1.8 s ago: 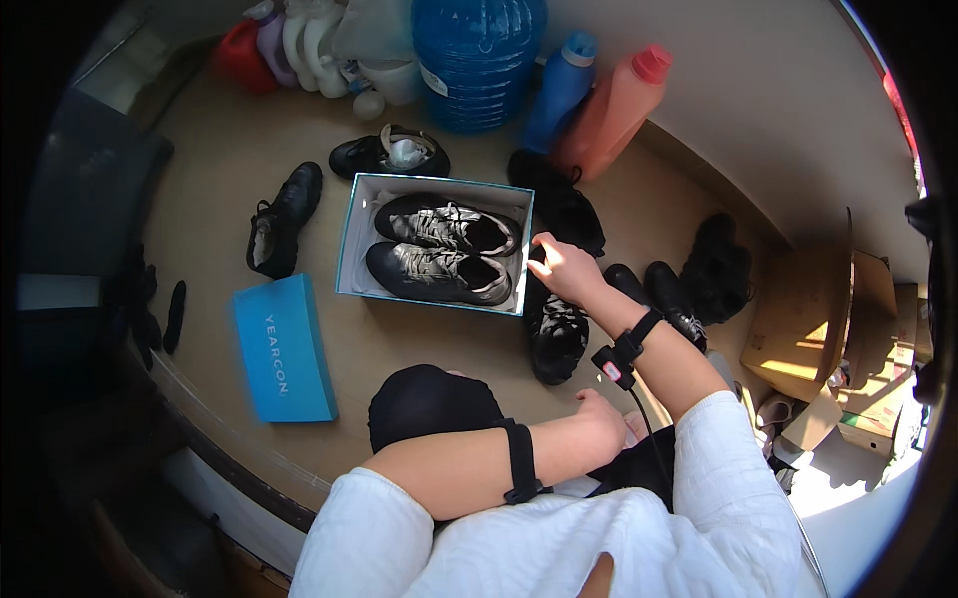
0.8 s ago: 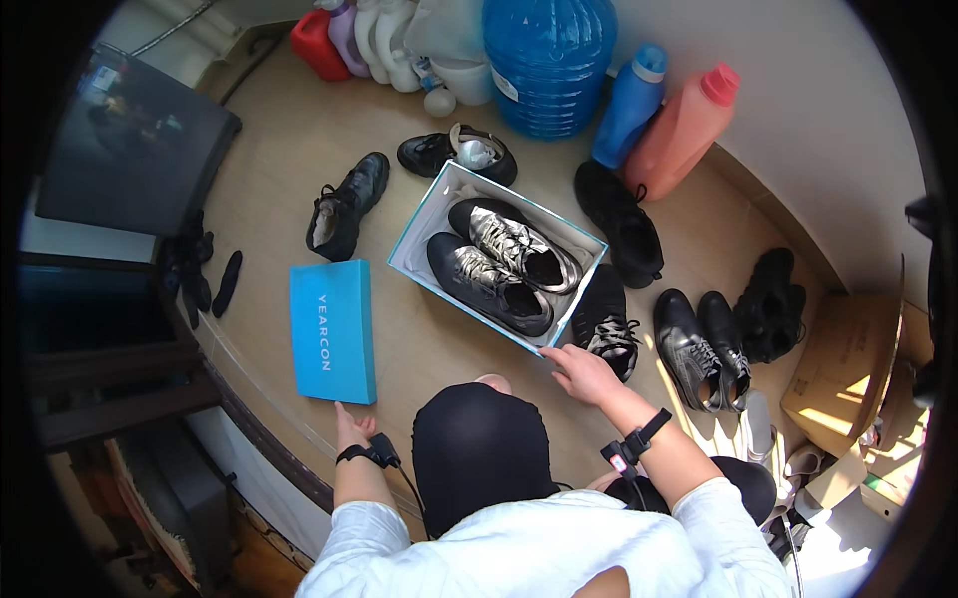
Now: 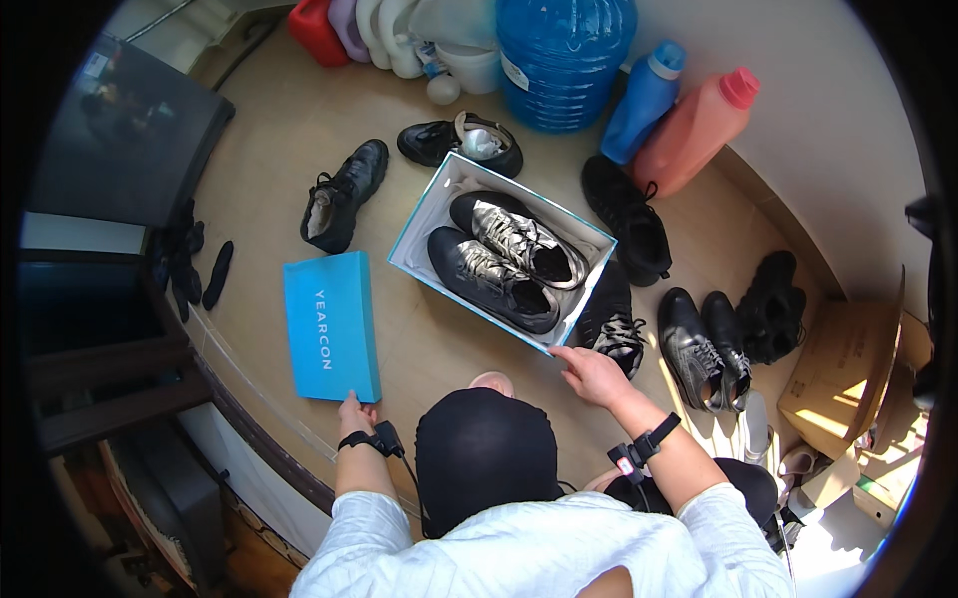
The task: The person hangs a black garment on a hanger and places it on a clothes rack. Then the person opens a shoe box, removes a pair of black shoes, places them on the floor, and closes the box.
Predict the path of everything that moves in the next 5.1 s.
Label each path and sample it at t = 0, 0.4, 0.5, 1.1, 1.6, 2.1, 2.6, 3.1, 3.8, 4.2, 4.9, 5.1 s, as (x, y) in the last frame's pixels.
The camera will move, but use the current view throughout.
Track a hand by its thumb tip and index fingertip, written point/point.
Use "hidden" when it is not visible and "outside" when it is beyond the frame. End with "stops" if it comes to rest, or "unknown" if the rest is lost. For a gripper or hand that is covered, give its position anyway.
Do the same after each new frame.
blue shoe box lid: (331, 327) (338, 344) (348, 342) (359, 344) (359, 344) (359, 344) (343, 350) (382, 350) (353, 356) (231, 310) (515, 259) (504, 270)
left hand: (350, 391)/(355, 392) (365, 406)/(369, 410) (365, 411)/(363, 416) (330, 292)/(312, 269) (339, 252)/(325, 232) (358, 294)/(313, 280) (351, 403)/(304, 378) (386, 405)/(364, 405) (339, 418)/(327, 408) (223, 399)/(228, 381) (482, 334)/(485, 341) (399, 290)/(397, 308)
right hand: (566, 374)/(554, 351) (564, 373)/(554, 352) (566, 373)/(556, 351) (567, 376)/(553, 348) (563, 383)/(551, 349) (564, 377)/(553, 348) (574, 378)/(560, 350) (492, 390)/(489, 373) (517, 390)/(506, 378) (521, 379)/(507, 354) (575, 313)/(575, 294) (583, 299)/(578, 286)

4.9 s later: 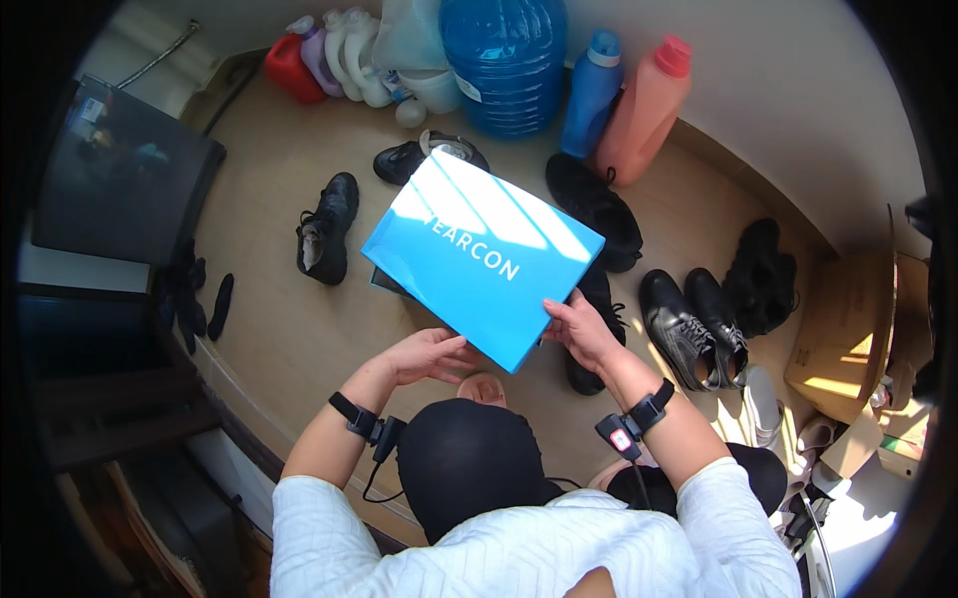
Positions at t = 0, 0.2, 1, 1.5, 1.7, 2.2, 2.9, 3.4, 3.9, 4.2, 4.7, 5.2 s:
blue shoe box lid: (482, 254) (473, 266) (473, 252) (479, 250) (481, 251) (478, 254) (468, 277) (460, 268) (464, 274) (485, 262) (745, 236) (754, 235)
blue shoe box: (389, 281) (406, 278) (471, 267) (478, 267) (476, 267) (471, 268) (463, 290) (448, 285) (453, 288) (468, 278) (697, 287) (714, 269)
left hand: (460, 329)/(467, 339) (383, 297)/(383, 315) (365, 262)/(364, 258) (363, 269)/(360, 268) (361, 270)/(360, 269) (365, 273)/(363, 273) (347, 317)/(360, 311) (335, 288)/(344, 287) (336, 301)/(347, 300) (319, 308)/(342, 289) (648, 158)/(609, 170) (728, 238)/(695, 250)
right hand: (546, 300)/(548, 284) (553, 285)/(551, 277) (549, 279)/(569, 261) (540, 284)/(565, 273) (538, 285)/(559, 274) (541, 294)/(559, 281) (534, 297)/(533, 305) (527, 295)/(514, 314) (527, 312)/(532, 319) (571, 321)/(574, 301) (809, 337)/(763, 322) (786, 313)/(750, 327)

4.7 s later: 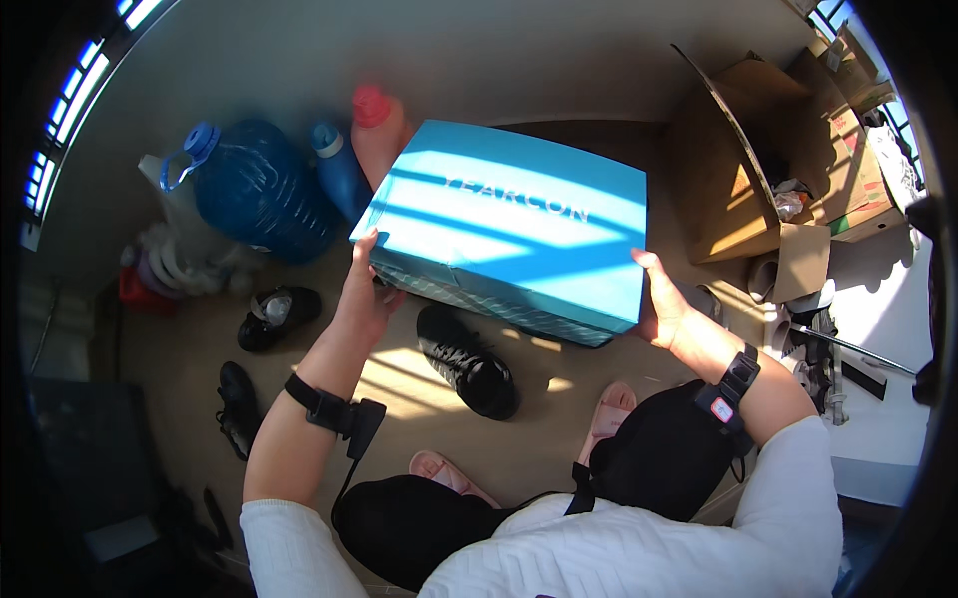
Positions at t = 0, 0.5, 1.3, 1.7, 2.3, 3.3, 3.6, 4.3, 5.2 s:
blue shoe box lid: (509, 217) (537, 196) (517, 156) (426, 116) (549, 171) (646, 183) (634, 198) stops
blue shoe box: (494, 293) (517, 256) (569, 223) (504, 207) (594, 253) (612, 205) (604, 209) stops
pair of black ankle boots: hidden hidden (632, 203) (596, 211) (513, 259) (513, 259) (513, 259) (496, 273) (487, 282)
left hand: (374, 233)/(378, 248) (500, 228)/(503, 245) (451, 208)/(489, 211) (373, 229)/(384, 202) (491, 210)/(508, 205) (615, 237)/(585, 237) (499, 286)/(502, 281) (310, 293)/(311, 291) (328, 324)/(329, 321)
right hand: (638, 248)/(598, 261) (608, 239)/(601, 266) (612, 253)/(619, 219) (574, 258)/(570, 240) (661, 261)/(609, 245) (652, 239)/(649, 242) (594, 276)/(589, 275) (541, 314)/(530, 293) (492, 351)/(493, 335)

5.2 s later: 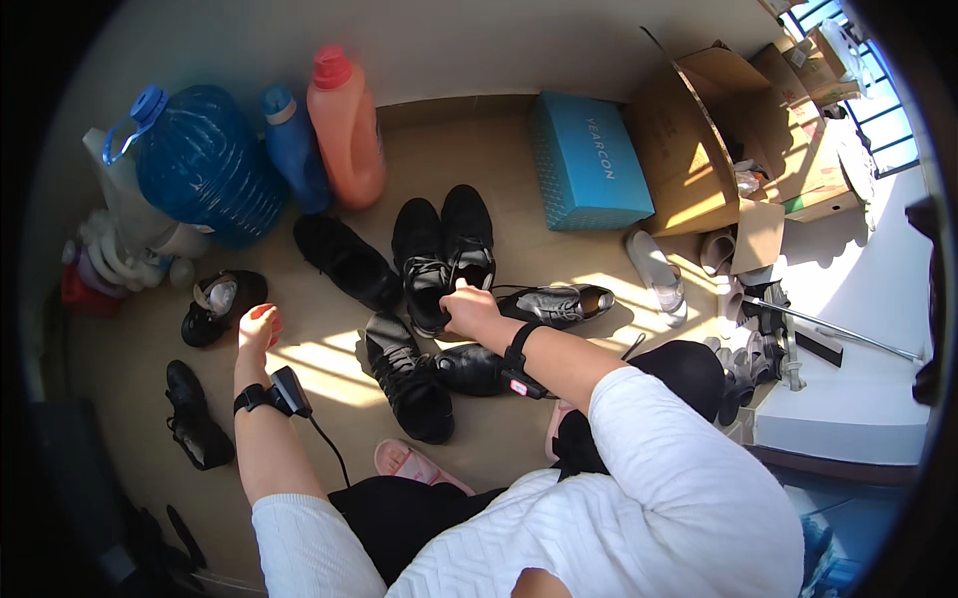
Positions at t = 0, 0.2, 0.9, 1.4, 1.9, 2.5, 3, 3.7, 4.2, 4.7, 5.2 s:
pair of black ankle boots: (445, 254) (459, 240) (611, 141) stops
black leather dress shoe: (555, 305) (555, 305) (555, 305) (555, 305) (555, 305) (517, 296) (498, 318) (517, 186) (504, 164) stops
black leather dress shoe: (476, 369) (476, 369) (476, 369) (476, 369) (476, 369) (476, 369) (498, 367) (474, 198) (454, 166) stops
black sneaker: (347, 260) (347, 260) (347, 260) (347, 260) (347, 260) (347, 260) (347, 260) (347, 260) (347, 260) (379, 264) (436, 329)
left hand: (276, 308)/(276, 306) (273, 313)/(273, 310) (268, 333)/(268, 334) (264, 319)/(264, 317) (253, 330)/(254, 328) (258, 324)/(259, 322) (266, 320)/(266, 318) (261, 334)/(261, 333) (268, 315)/(270, 314) (266, 313)/(269, 313) (278, 308)/(281, 308)
right hand: (452, 328)/(452, 311) (480, 289)/(479, 272) (635, 176)/(629, 156) (588, 240)/(579, 224) (587, 271)/(589, 260) (549, 314)/(560, 312) (547, 354)/(557, 347) (519, 201)/(528, 202) (433, 367)/(442, 360) (440, 286)/(440, 288) (452, 420)/(462, 382)

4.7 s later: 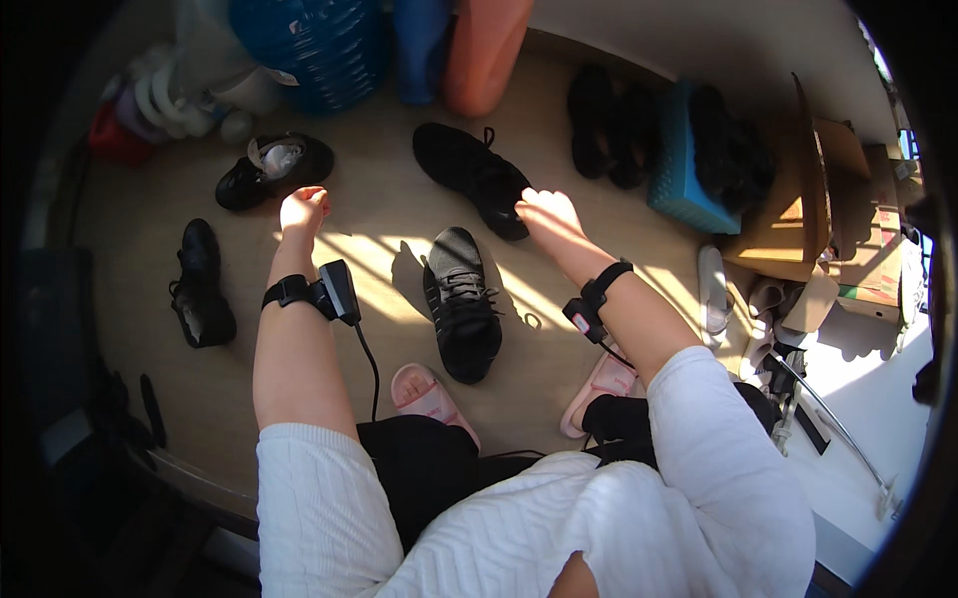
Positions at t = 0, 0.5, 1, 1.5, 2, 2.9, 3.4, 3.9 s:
black leather dress shoe: (635, 135) (635, 135) (635, 135) (635, 135) (635, 135) (661, 156) (674, 139) (641, 131)
black leather dress shoe: (593, 121) (593, 121) (593, 121) (593, 121) (593, 121) (623, 120) (649, 115) (608, 105)
black sneaker with striped sides: (463, 305) (463, 305) (474, 279) (505, 195) (492, 187) (503, 167) (527, 112) (528, 117)
black sneaker: (473, 178) (510, 265) (521, 235) (553, 158) (533, 163) (555, 162) (584, 108) (573, 120)
left hand: (324, 191)/(327, 192) (340, 189)/(342, 190) (333, 191)/(333, 192) (342, 187)/(345, 188) (404, 176)/(402, 183) (554, 195)/(537, 189) (582, 126)/(546, 107) (474, 219)/(473, 200)
right hand: (529, 223)/(528, 225) (493, 364)/(516, 328) (516, 286)/(519, 282) (559, 196)/(558, 190) (554, 164)/(569, 166) (649, 151)/(656, 155) (660, 137)/(666, 138) (654, 158)/(655, 153)

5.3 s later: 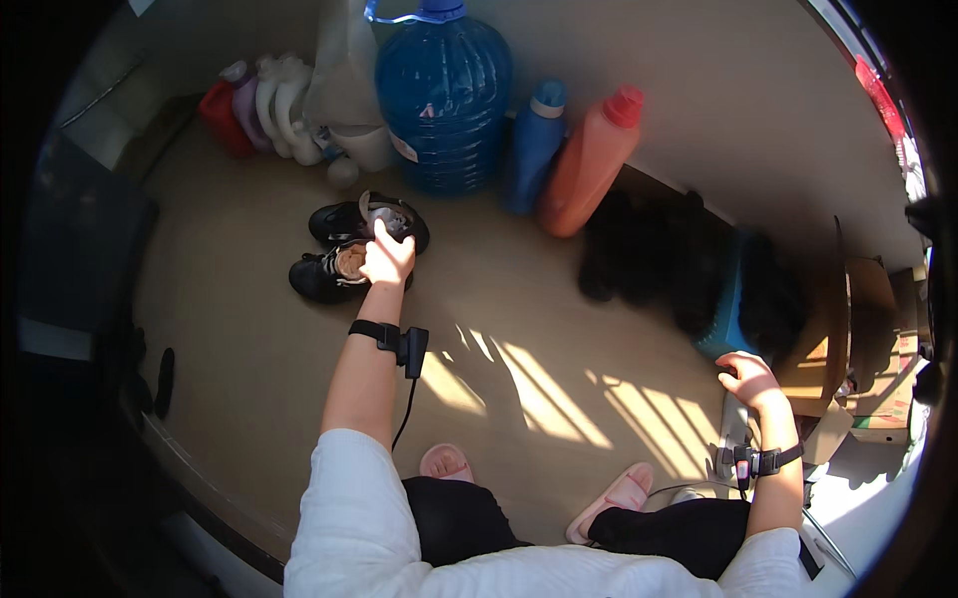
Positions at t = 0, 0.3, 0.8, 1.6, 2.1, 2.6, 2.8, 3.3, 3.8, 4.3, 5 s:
black shoe with fleece lining: (337, 272) (319, 278) (372, 278) (364, 301) stops
black shoe with paper stuffing: (368, 223) (351, 229) (413, 303) (411, 315) stops
left hand: (409, 239)/(379, 218) (392, 247)/(373, 245) (412, 371)/(393, 350) (605, 513)/(598, 494) (380, 551)/(371, 531) (579, 555)/(561, 499) (305, 518)/(310, 480) (804, 544)/(784, 516) (689, 402)/(658, 385) (903, 292)/(892, 283) (823, 572)/(803, 571)
right hand: (723, 377)/(722, 363) (724, 397)/(724, 374) (706, 440)/(706, 415) (653, 462)/(656, 435) (796, 527)/(793, 526) unknown

